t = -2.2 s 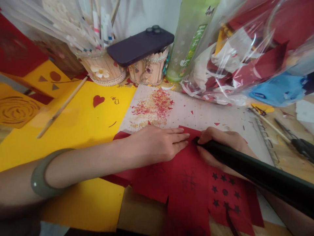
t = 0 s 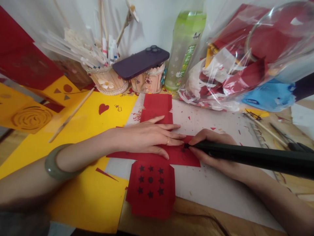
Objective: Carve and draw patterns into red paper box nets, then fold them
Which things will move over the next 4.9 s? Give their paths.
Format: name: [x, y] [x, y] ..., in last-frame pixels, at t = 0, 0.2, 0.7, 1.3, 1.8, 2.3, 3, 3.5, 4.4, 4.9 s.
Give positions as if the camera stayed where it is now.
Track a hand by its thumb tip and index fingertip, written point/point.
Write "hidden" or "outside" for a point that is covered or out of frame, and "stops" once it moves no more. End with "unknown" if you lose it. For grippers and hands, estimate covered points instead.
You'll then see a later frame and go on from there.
red paper box net with stars: [154, 144] [153, 145] [153, 145] [154, 145] [154, 145] [153, 145] [154, 149] [155, 151] [151, 145] [151, 141]
long black carving pen: [253, 156] [249, 156] [244, 155] [242, 156] [242, 155] [244, 155] [246, 159] [238, 164] [236, 159] [235, 162]
right hand: [192, 151]/[191, 147] [191, 150]/[191, 148] [191, 150]/[190, 148] [190, 150]/[190, 149] [191, 151]/[190, 150] [192, 151]/[191, 150] [191, 148]/[195, 146] [191, 149]/[195, 150] [193, 153]/[197, 152] [190, 155]/[193, 155]

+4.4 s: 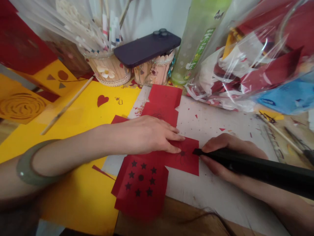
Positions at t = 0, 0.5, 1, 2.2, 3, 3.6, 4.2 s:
red paper box net with stars: [153, 144] [153, 140] [152, 138] stops
long black carving pen: [256, 169] [255, 173] [243, 174] [233, 156] [232, 152] [233, 153] [231, 158]
left hand: [168, 141]/[180, 152] [175, 166]/[183, 155] [166, 172]/[176, 155] [166, 172]/[176, 157] [165, 171]/[176, 158] [165, 171]/[178, 158] [166, 172]/[179, 158]
right hand: [201, 156]/[206, 156] [197, 158]/[201, 159] [191, 158]/[191, 157] [190, 160]/[188, 162] [192, 157]/[189, 159] [189, 154]/[190, 155] [190, 154]/[190, 155]

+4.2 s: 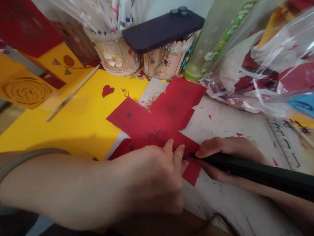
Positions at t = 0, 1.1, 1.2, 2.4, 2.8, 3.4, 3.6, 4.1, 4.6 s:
long black carving pen: [255, 172] [254, 175] [254, 175] [252, 174] [255, 177] [252, 184] [250, 184] [251, 179] [255, 183]
right hand: [199, 159]/[200, 161] [202, 164]/[206, 167] [201, 163]/[206, 166] [199, 161]/[202, 165] [199, 163]/[205, 167] [201, 160]/[208, 170] [202, 163]/[207, 170] [202, 161]/[208, 169] [200, 164]/[203, 169]

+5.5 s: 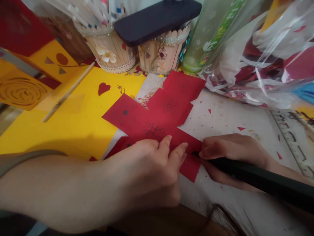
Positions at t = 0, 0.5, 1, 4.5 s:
left hand: [171, 168]/[182, 158] [171, 168]/[181, 159] [170, 170]/[182, 158] [180, 128]/[192, 125]
right hand: [202, 160]/[209, 169] [202, 157]/[205, 164] [202, 161]/[207, 168] [208, 169]/[209, 167]

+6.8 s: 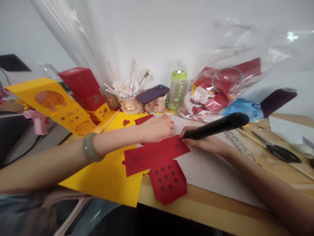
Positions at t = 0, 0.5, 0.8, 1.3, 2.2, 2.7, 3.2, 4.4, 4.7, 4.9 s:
red paper box net with stars: [157, 152] [158, 156] [158, 154] [158, 153] [166, 167] [166, 169] [180, 172] stops
long black carving pen: [216, 127] [227, 133] [221, 138] [222, 141] [218, 147] [216, 151] [219, 140] [210, 157] stops
left hand: [170, 137]/[171, 139] [175, 145]/[176, 142] [176, 146]/[173, 142] [178, 145]/[174, 143] [176, 144]/[174, 147] [175, 146]/[175, 146] [173, 147]/[177, 148] [173, 147]/[180, 142] stops

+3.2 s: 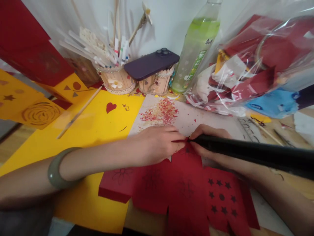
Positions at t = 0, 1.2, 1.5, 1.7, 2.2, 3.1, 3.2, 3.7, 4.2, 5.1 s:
red paper box net with stars: [184, 186] [186, 186] [186, 186] [186, 186] [185, 186] [167, 166] [166, 168] [155, 152] stops
long black carving pen: [254, 152] [235, 177] [232, 176] [232, 175] [233, 174] [277, 140] [277, 142] [260, 157] [243, 160] [240, 158]
left hand: [176, 149]/[181, 148] [176, 147]/[185, 141] [177, 147]/[185, 142] [175, 148]/[184, 143] [175, 147]/[183, 143] [169, 146]/[181, 143] [175, 151]/[182, 141] [171, 154]/[184, 148] stops
right hand: [192, 144]/[193, 142] [192, 150]/[197, 156] [191, 152]/[197, 156] [190, 153]/[196, 156] [189, 156]/[196, 158] [201, 141]/[204, 135] [200, 141]/[204, 136] [197, 148]/[200, 148] [194, 149]/[196, 150] [195, 151]/[197, 151]

